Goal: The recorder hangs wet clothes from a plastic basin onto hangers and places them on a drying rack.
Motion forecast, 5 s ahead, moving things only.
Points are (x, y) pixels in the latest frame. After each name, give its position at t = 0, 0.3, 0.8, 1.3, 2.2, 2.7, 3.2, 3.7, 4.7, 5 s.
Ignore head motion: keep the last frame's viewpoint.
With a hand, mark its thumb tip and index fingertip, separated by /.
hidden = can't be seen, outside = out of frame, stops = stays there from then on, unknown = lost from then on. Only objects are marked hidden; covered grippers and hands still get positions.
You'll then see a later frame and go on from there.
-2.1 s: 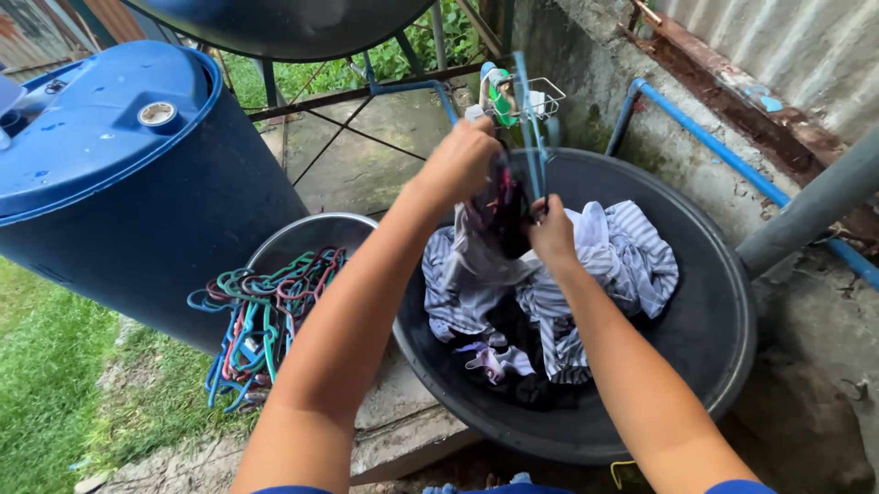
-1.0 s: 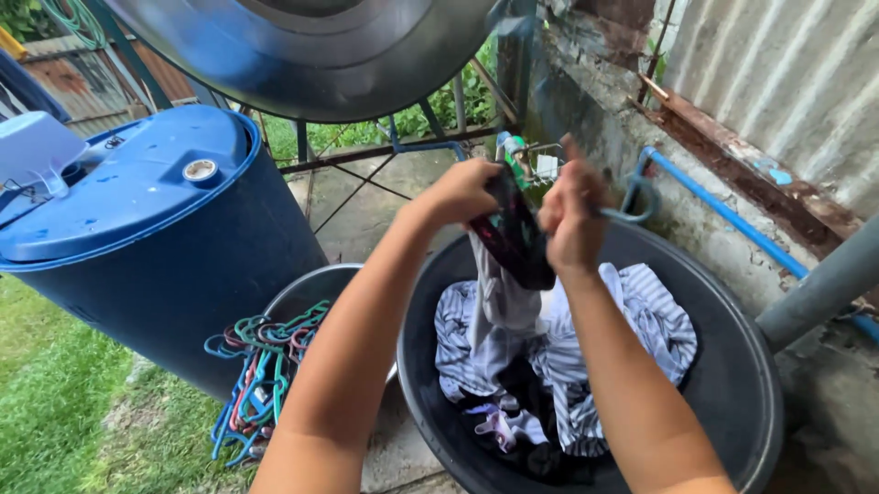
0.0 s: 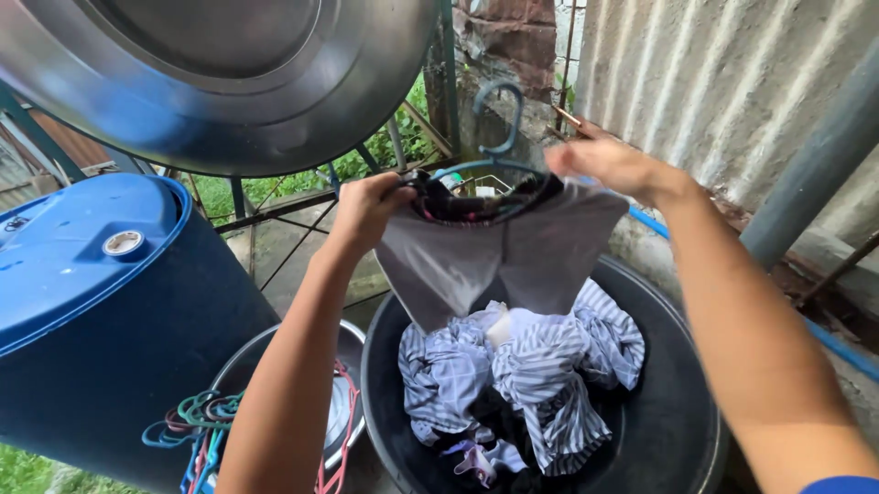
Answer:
gray shorts with dark waistband: (497, 250) (490, 250) (505, 233) (491, 241) (315, 227) outside outside hidden hidden hidden
teal-blue plastic hanger: (494, 167) (482, 169) (503, 138) (489, 128) (175, 54) hidden hidden hidden hidden hidden
left hand: (415, 195)/(399, 197) (401, 189)/(397, 187) (404, 168)/(393, 180) (393, 160)/(371, 170) (80, 181)/(39, 146) outside unknown
right hand: (549, 167)/(537, 166) (608, 177)/(598, 176) (601, 182)/(598, 187) (635, 193)/(618, 170) (404, 63)/(408, 64) unknown

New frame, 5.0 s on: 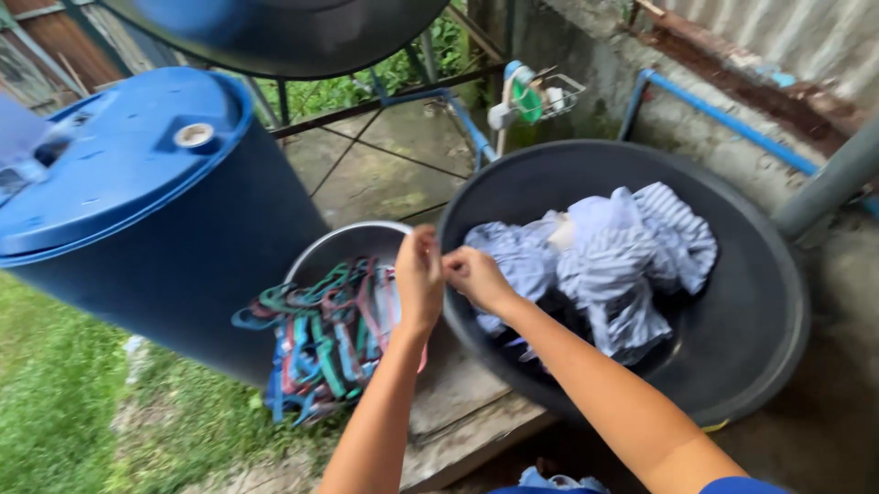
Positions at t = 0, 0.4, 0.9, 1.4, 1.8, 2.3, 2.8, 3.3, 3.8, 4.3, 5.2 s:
gray striped and checked pillowcase: (519, 263) (517, 269) (551, 163) (602, 93) (697, 107) (614, 192) (572, 151) (597, 171) (584, 72) (558, 116) (586, 263)
left hand: (431, 243)/(431, 232) (516, 320)/(501, 306) (506, 184)/(513, 168) (505, 87)/(494, 83) (657, 221)/(618, 177) (584, 121)/(590, 129) (534, 76)/(551, 48) (503, 131)/(480, 113) (474, 17)/(474, 13) (433, 60)/(466, 56) (487, 275)/(490, 265)
right hand: (446, 270)/(445, 261) (529, 310)/(522, 290) (602, 81)/(602, 82) outside outside (627, 147)/(611, 110) (556, 167)/(553, 159) (619, 145)/(632, 131) outside outside (678, 320)/(664, 327)

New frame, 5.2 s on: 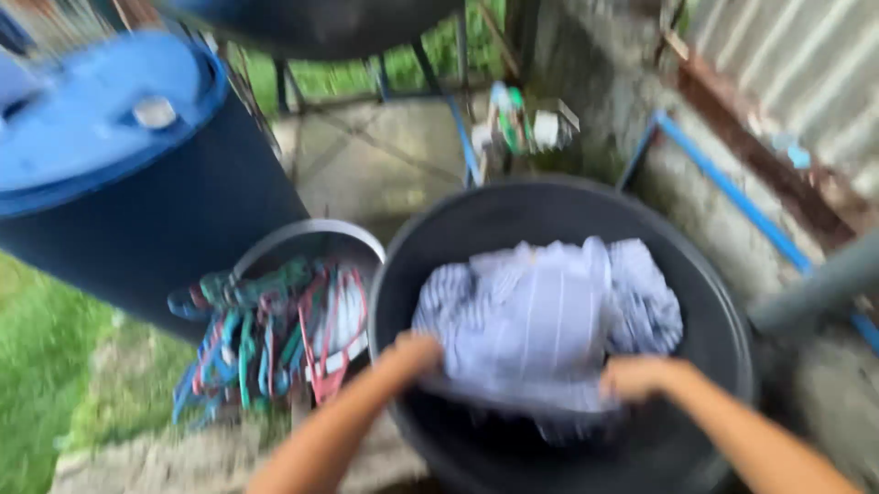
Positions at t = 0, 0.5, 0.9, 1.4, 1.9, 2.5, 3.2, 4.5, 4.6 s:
gray striped and checked pillowcase: (536, 329) (518, 274) (520, 288) (474, 285) (452, 288) (452, 288) (452, 288) (517, 314) (520, 314)
maroon plastic hanger: hidden hidden hidden hidden hidden hidden hidden (591, 290) (615, 279)
bunch of colorful plastic hangers: (268, 336) (268, 336) (268, 336) (150, 306) (163, 299) (240, 292) (286, 294) (307, 316) (307, 316)
left hand: (423, 321)/(430, 310) (428, 304)/(430, 279) (455, 341)/(455, 313) (473, 373)/(473, 363) (269, 351)/(268, 341) (311, 335)/(298, 311) (292, 330)/(278, 315) (462, 366)/(458, 364) (447, 344)/(447, 344)
right hand: (629, 409)/(614, 412) (642, 283)/(619, 281) (455, 271)/(452, 263) (298, 329)/(285, 325) (303, 324)/(311, 317) (339, 295)/(355, 279) (333, 309)/(355, 291) (580, 330)/(590, 316) (604, 317)/(614, 309)

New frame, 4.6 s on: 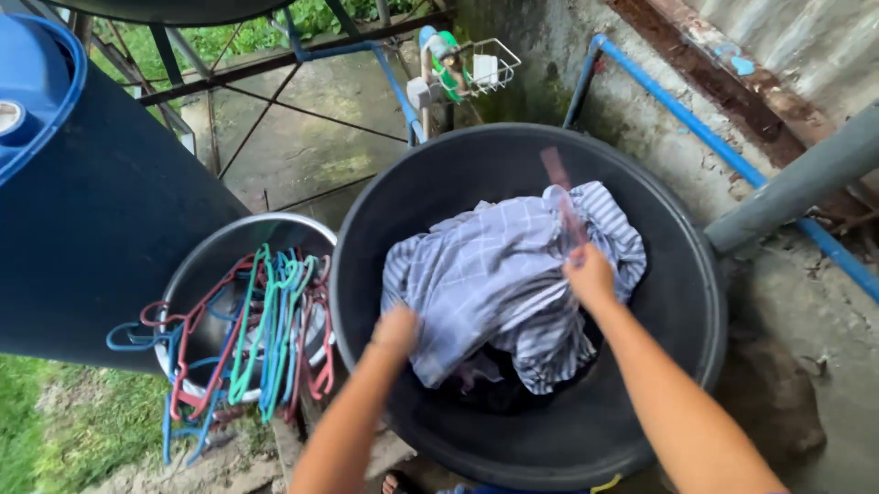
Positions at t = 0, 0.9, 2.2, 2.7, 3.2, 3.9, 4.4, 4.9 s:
gray striped and checked pillowcase: (481, 281) (519, 247) (506, 244) (532, 236) (516, 218) (518, 226) (523, 219) (568, 194)
maroon plastic hanger: (570, 226) (584, 196) (527, 199) (534, 185) (511, 135) (512, 132) (507, 103) outside
left hand: (413, 325)/(412, 325) (425, 251)/(426, 242) (414, 220)/(409, 219) (461, 216)/(441, 220) (431, 193)/(407, 205) (425, 192)/(397, 205) (407, 161)/(377, 179) (403, 79)/(369, 106)
right hand: (564, 267)/(572, 257) (576, 240)/(581, 225) (546, 205)/(559, 225) (560, 184)/(570, 195) (609, 158)/(636, 149) (614, 149)/(616, 136) (648, 115)/(641, 110) (769, 19)/(748, 33)

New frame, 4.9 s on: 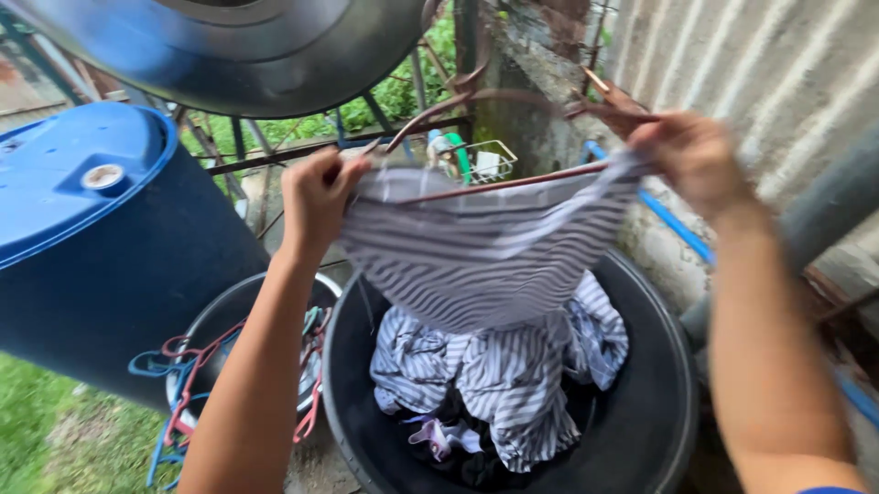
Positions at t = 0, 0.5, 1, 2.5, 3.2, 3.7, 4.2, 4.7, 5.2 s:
gray striped and checked pillowcase: (481, 254) (513, 292) (484, 319) (502, 322) (503, 324) (488, 320) (502, 299) (473, 261) (494, 203)
maroon plastic hanger: (481, 110) (524, 121) (523, 208) (551, 239) (620, 193) (490, 267) (531, 228) (478, 171) (541, 112)
left hand: (367, 162)/(342, 180) (387, 189)/(385, 166) (391, 205)/(392, 198) (443, 270)/(456, 230) (468, 280)/(508, 215) (376, 265)/(383, 227) (455, 267)/(451, 235) (403, 212)/(405, 209) (372, 164)/(368, 151)
right hand: (643, 138)/(636, 146) (677, 141)/(654, 161) (583, 250)/(570, 258) (585, 293)/(578, 281) (658, 228)/(593, 274) (506, 273)/(536, 298) (532, 240)/(532, 230) (575, 338)/(551, 306) (611, 154)/(603, 144)

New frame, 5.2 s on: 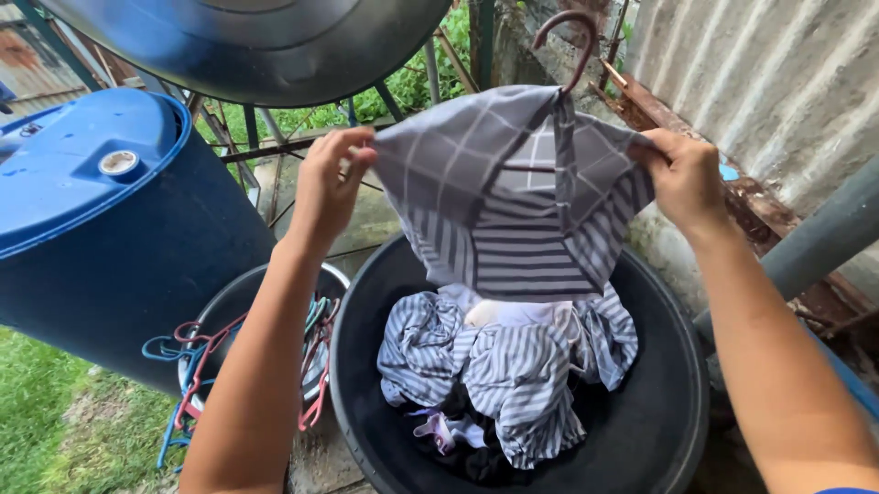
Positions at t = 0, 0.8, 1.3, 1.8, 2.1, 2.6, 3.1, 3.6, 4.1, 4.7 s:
gray striped and checked pillowcase: (508, 199) (485, 183) (476, 175) (165, 191) outside outside outside outside outside outside
maroon plastic hanger: (563, 103) (529, 27) outside outside hidden hidden hidden hidden hidden hidden
left hand: (381, 155)/(378, 141) (317, 93)/(327, 99) (308, 102)/(265, 59) outside outside unknown
right hand: (636, 150)/(628, 139) (643, 124)/(634, 115) (634, 61)/(642, 50) unknown

